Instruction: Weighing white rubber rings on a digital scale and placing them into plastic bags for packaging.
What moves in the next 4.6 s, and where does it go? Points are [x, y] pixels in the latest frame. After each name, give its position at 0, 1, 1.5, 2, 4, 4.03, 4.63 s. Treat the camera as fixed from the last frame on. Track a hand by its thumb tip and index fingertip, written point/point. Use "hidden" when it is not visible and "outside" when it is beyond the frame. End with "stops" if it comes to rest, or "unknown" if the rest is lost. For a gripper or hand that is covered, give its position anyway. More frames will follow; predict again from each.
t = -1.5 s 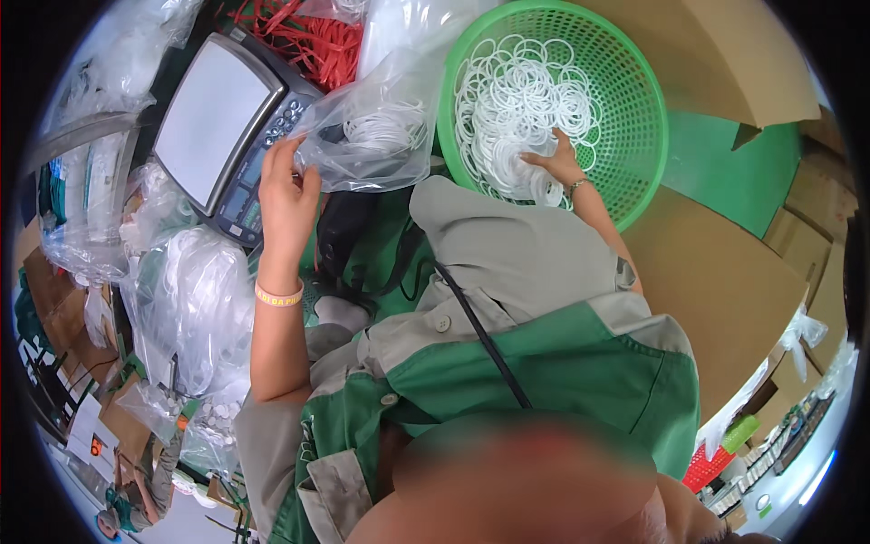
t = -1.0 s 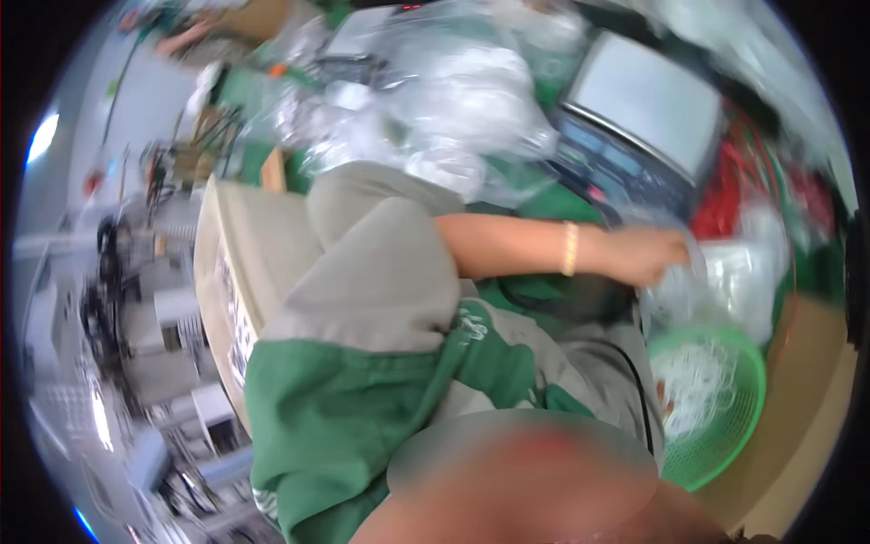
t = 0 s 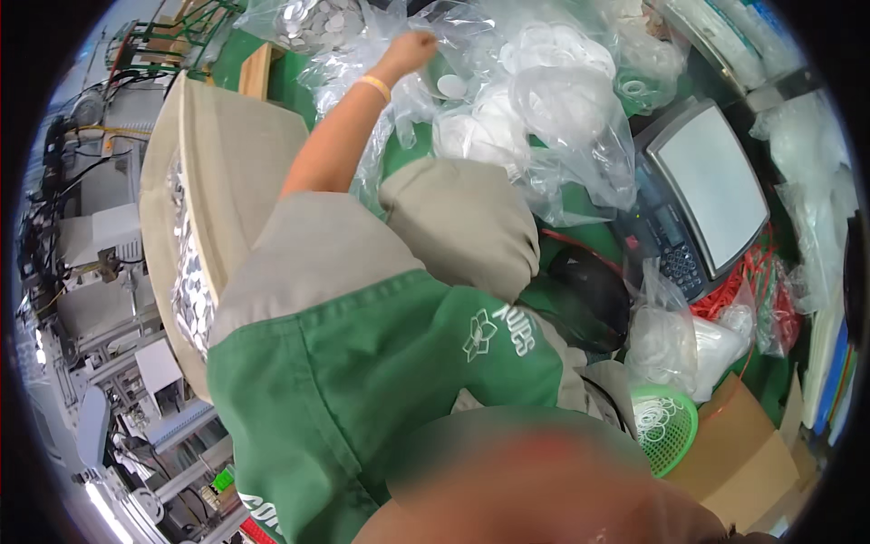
white round plastic disc: [451, 87] [453, 64] [604, 113] [705, 82] hidden hidden hidden
left hand: [438, 42]/[437, 36] [463, 63]/[467, 60] [604, 110]/[612, 108] [718, 83]/[718, 90] [508, 71]/[519, 66] [517, 95]/[531, 87] [697, 333]/[715, 335]
right hand: [640, 422]/[648, 425] [722, 231]/[721, 219] [621, 132]/[624, 136] [723, 118]/[723, 116] [716, 323]/[709, 318] [699, 307]/[692, 298] outside

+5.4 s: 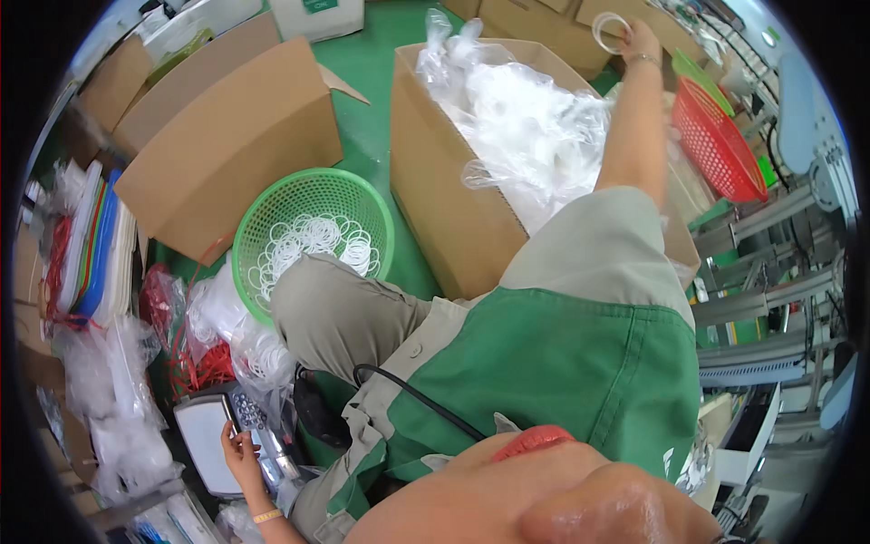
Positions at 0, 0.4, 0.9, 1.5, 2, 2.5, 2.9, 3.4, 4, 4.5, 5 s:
clear plastic bag of white rings: [262, 360] [262, 360] [262, 360] [262, 360] [277, 352] [257, 366] [202, 381] [215, 450] [198, 457] [193, 452] [204, 463]
handful of white rubber rings: hidden hidden hidden hidden [308, 217] [269, 325] [187, 399] hidden hidden hidden hidden
left hand: [245, 433]/[229, 421] [257, 473]/[240, 460] [301, 511]/[284, 505] [279, 432]/[252, 414] [255, 370]/[245, 363] [247, 360]/[215, 348] [168, 442]/[142, 427] [186, 518]/[167, 515] [140, 525]/[131, 521] [141, 520]/[125, 508] [143, 524]/[138, 541]
right hand: [627, 14]/[620, 15] [189, 74]/[187, 78] [257, 255]/[255, 260] [328, 291]/[288, 277] [309, 218]/[305, 206] [246, 338]/[243, 340] [178, 396]/[168, 398] [175, 434]/[168, 432] [91, 426]/[97, 422] [97, 418]/[102, 408] [147, 324]/[138, 314]

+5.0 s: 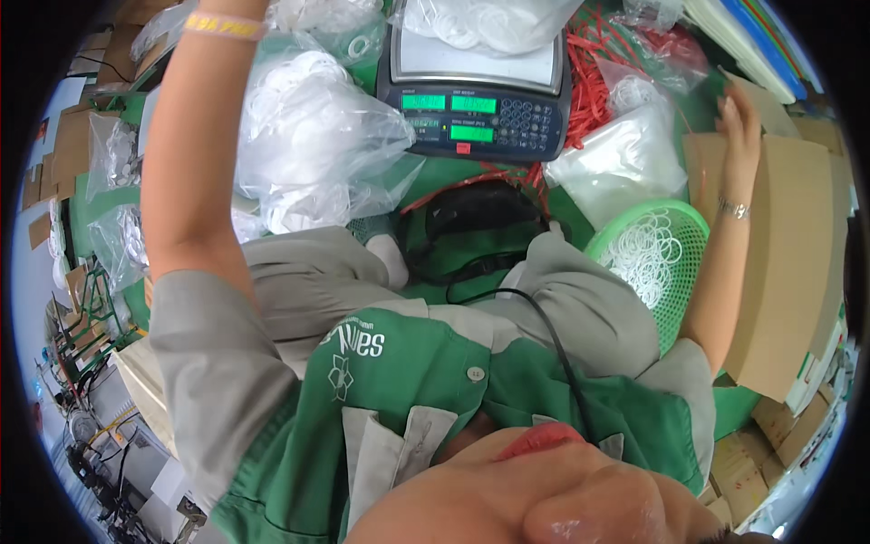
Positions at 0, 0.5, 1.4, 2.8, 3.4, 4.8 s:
clear plastic bag of white rings: [483, 22] [486, 32] [486, 32] [460, 13] [503, 49] [477, 9]
handful of white rubber rings: hidden hidden hidden hidden [606, 260] outside
right hand: [725, 106]/[732, 90] [624, 307]/[638, 308] [658, 308]/[665, 308] [742, 84]/[735, 80] [606, 241]/[643, 217] outside

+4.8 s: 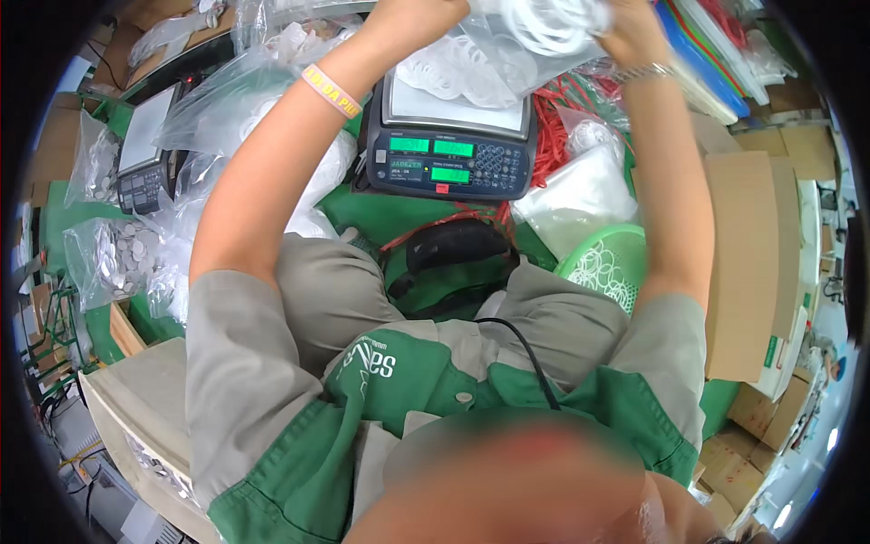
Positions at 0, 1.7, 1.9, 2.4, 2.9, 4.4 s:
clear plastic bag of white rings: [469, 61] [456, 82] [462, 74] [466, 88] [466, 88] [471, 62]
left hand: outside outside [434, 3]/outside [371, 3]/outside outside [331, 16]/outside

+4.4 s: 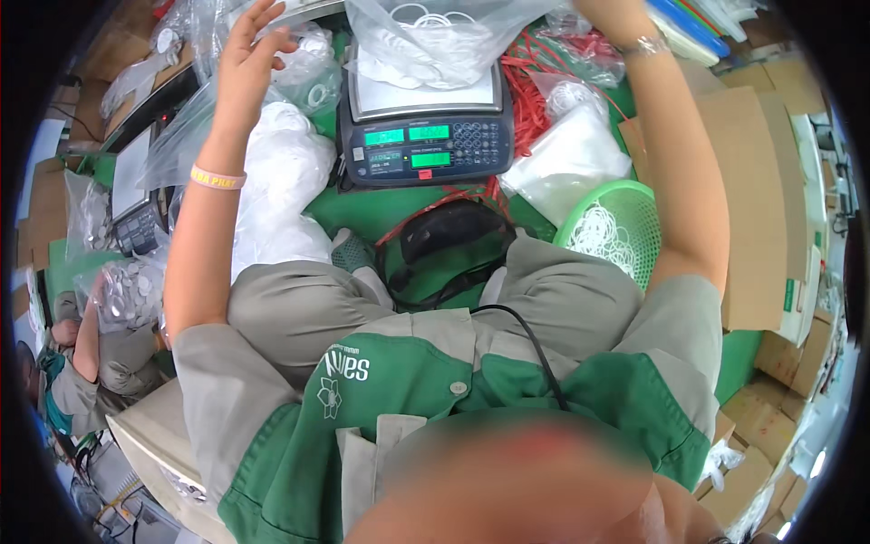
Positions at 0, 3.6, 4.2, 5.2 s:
clear plastic bag of white rings: [428, 44] [256, 148] stops
left hand: [276, 29]/outside [47, 299]/[37, 283] [108, 253]/[100, 240] [326, 97]/[334, 70]
right hand: outside [580, 114]/[566, 84] [635, 174]/[629, 168] [613, 86]/[605, 80]

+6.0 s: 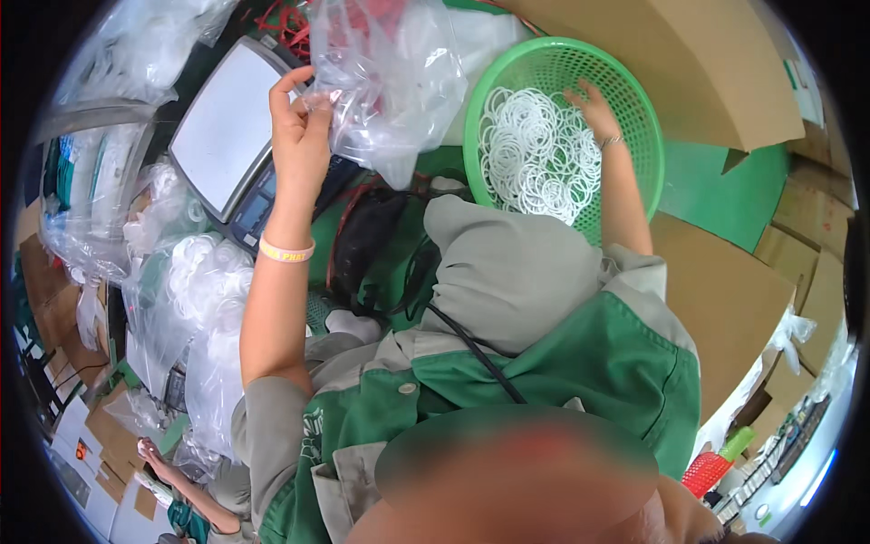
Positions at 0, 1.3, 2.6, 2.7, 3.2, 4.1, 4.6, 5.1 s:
clear plastic bag: [385, 88] [478, 79] [427, 105] [423, 111] [420, 113] [424, 101] [424, 108] [416, 104]
handful of white rubber rings: hidden [613, 100] [440, 103] [433, 107] [422, 113] hidden hidden hidden
handful of white rubber rings: hidden hidden [532, 173] [527, 173] [581, 152] hidden hidden hidden
left hand: [328, 102]/[316, 72] [420, 142]/[420, 68] [353, 152]/[366, 98] [359, 153]/[374, 103] [381, 158]/[362, 92] [392, 170]/[368, 82] [370, 175]/[349, 89] [356, 176]/[337, 92]
right hand: [562, 90]/[578, 78] [621, 111]/[615, 92] [512, 183]/[555, 154] [509, 188]/[543, 152] [577, 158]/[582, 146] [483, 85]/[477, 81] [497, 173]/[501, 140] [464, 54]/[465, 50]

